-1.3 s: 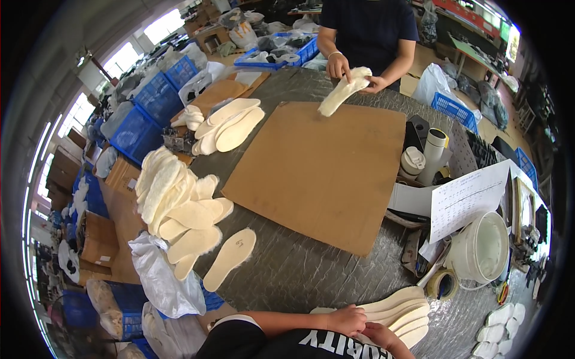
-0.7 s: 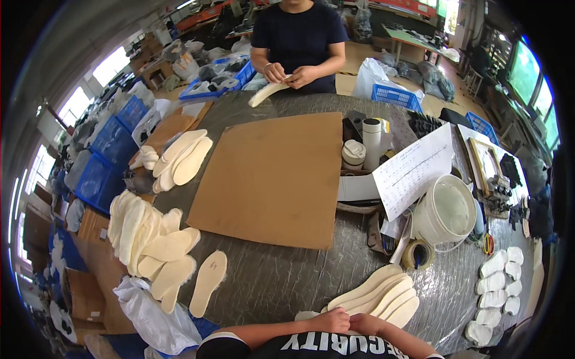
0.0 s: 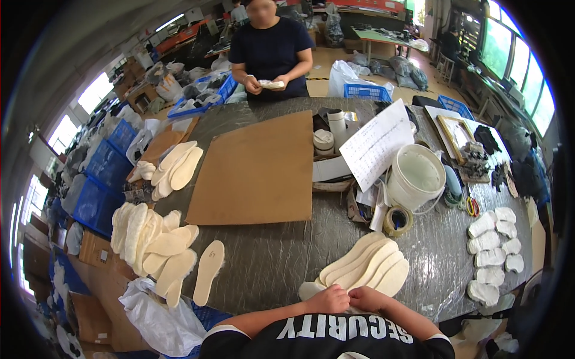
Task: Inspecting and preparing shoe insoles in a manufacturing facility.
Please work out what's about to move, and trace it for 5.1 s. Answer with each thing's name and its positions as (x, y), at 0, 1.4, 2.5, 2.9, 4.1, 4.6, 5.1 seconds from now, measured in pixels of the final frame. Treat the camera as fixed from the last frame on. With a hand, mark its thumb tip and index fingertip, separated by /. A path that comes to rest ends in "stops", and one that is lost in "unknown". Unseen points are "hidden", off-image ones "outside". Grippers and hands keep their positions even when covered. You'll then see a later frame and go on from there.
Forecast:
white fleece-lined insole: (346, 302) (408, 326) (408, 320) (415, 306) (402, 309) (408, 303) (415, 302)
left hand: (341, 310)/(339, 308) (402, 329)/(409, 320) (398, 324)/(400, 320) (405, 317)/(407, 311) (400, 308)/(400, 309) (405, 312)/(405, 302) (405, 305)/(406, 296)
right hand: (344, 303)/(347, 305) (415, 330)/(410, 325) (415, 323)/(420, 313) (406, 316)/(405, 316) (401, 307)/(399, 312) (408, 301)/(401, 308) (426, 294)/(428, 284)

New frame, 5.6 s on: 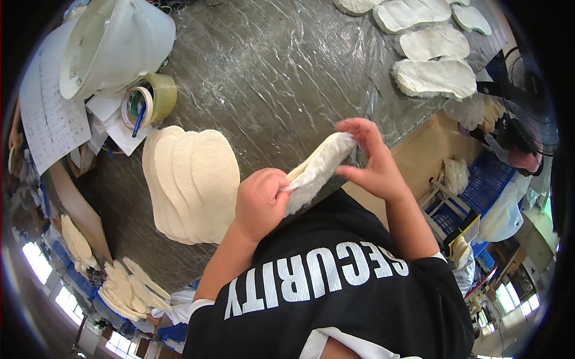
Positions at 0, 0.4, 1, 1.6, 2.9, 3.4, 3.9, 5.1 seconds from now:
white fleece-lined insole: (310, 174) (306, 195) (302, 186) (324, 160) (308, 196) (314, 168) (318, 160) (339, 158)
left hand: (286, 187)/(283, 184) (295, 201)/(298, 189) (293, 206)/(302, 195) (313, 193)/(316, 176) (305, 201)/(295, 195) (304, 190)/(294, 189) (311, 203)/(301, 189) (349, 214)/(344, 211)
right hand: (336, 168)/(339, 130) (326, 188)/(321, 186) (320, 196)/(318, 194) (354, 163)/(320, 139) (323, 190)/(321, 181) (329, 177)/(342, 151) (325, 178)/(315, 126) (356, 210)/(353, 192)

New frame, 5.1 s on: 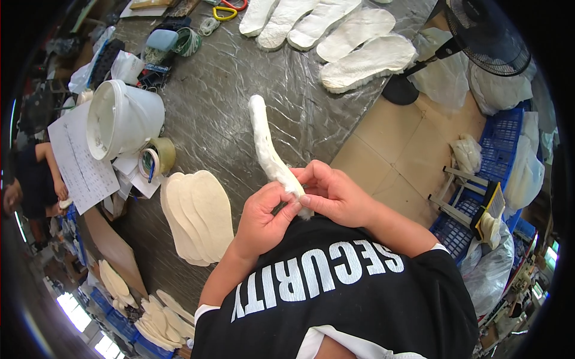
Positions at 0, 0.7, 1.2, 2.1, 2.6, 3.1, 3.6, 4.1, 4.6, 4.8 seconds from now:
white fleece-lined insole: (274, 163) (297, 176) (301, 156) (287, 171) (285, 174) (287, 173) (281, 171) (289, 189) stops
left hand: (297, 206)/(293, 204) (264, 184)/(265, 175) (306, 182)/(296, 170) (283, 162)/(282, 166) (282, 169)/(278, 172) (284, 171)/(279, 176) (274, 172)/(271, 172) (282, 191)/(277, 184) (284, 197)/(280, 195) (283, 196)/(279, 196)
right hand: (300, 200)/(298, 188) (352, 186)/(341, 162) (303, 154)/(293, 130) (285, 159)/(289, 166) (286, 178)/(289, 180) (281, 170)/(289, 172) (285, 167)/(289, 165) (306, 180)/(302, 173) (311, 185)/(309, 178) (309, 190)/(308, 178)

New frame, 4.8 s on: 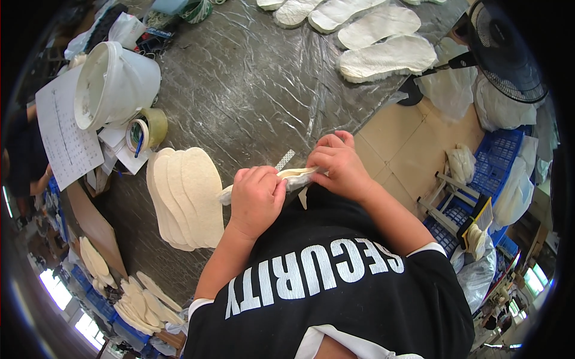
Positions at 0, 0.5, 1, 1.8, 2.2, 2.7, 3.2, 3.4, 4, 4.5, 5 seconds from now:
white fleece-lined insole: (293, 178) (293, 180) (292, 184) (291, 189) (291, 192) (294, 192) (293, 186) (289, 183) (288, 181) (293, 191) (284, 179)
left hand: (282, 184)/(278, 184) (286, 187)/(282, 187) (285, 194)/(280, 188) (283, 197)/(277, 187) (282, 201)/(279, 187) (283, 200)/(284, 199) (283, 204)/(283, 195) (276, 202)/(280, 196) (289, 201)/(291, 188) (285, 197)/(290, 191) (274, 190)/(276, 180)
right hand: (310, 180)/(311, 168) (303, 184)/(304, 172) (301, 186)/(303, 176) (307, 184)/(308, 182) (309, 187)/(310, 186) (304, 195)/(301, 188) (304, 193)/(302, 194) (303, 191)/(299, 189) (303, 189)/(302, 190) (302, 190)/(304, 191) (309, 179)/(304, 175)

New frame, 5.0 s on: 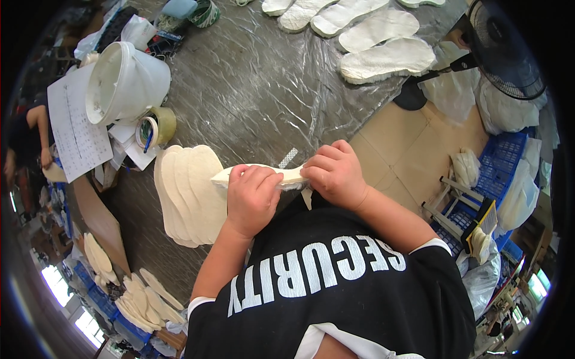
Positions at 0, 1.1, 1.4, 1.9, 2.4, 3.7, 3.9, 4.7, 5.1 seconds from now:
white fleece-lined insole: (287, 177) (320, 138) (326, 136) (316, 210) (320, 215) (313, 193) (315, 187) (303, 183) (300, 167)
left hand: (277, 187)/(279, 177) (313, 193)/(296, 186) (308, 183)/(296, 179) (299, 221)/(296, 215) (297, 227)/(299, 219) (273, 213)/(271, 208) (283, 210)/(277, 202) (250, 194)/(265, 201) (251, 221)/(255, 209)
right hand: (311, 177)/(307, 173) (339, 131)/(323, 125) (347, 132)/(326, 125) (325, 206)/(319, 199) (321, 215)/(324, 213) (343, 193)/(342, 175) (342, 185)/(348, 175) (370, 161)/(376, 147) (366, 146)/(370, 135)

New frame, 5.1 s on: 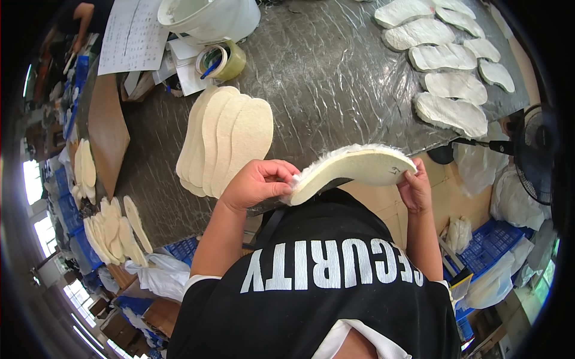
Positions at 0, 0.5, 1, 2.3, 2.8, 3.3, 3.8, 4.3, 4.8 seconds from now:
white fleece-lined insole: (349, 165) (351, 149) (353, 147) (353, 151) (356, 150) (357, 148) (354, 151) (360, 151) (353, 163)
left hand: (287, 193)/(292, 183) (319, 178)/(317, 180) (322, 181)/(320, 181) (324, 188)/(321, 190) (327, 191)/(323, 192) (331, 198)/(320, 184) (323, 189)/(317, 188) (325, 194)/(318, 177) (310, 188)/(311, 170)
right hand: (405, 174)/(412, 167) (331, 181)/(344, 184) (333, 180)/(338, 182) (330, 193)/(336, 190) (332, 197)/(337, 186) (327, 189)/(334, 184) (329, 190)/(336, 185) (326, 190)/(333, 186) (337, 173)/(341, 147)

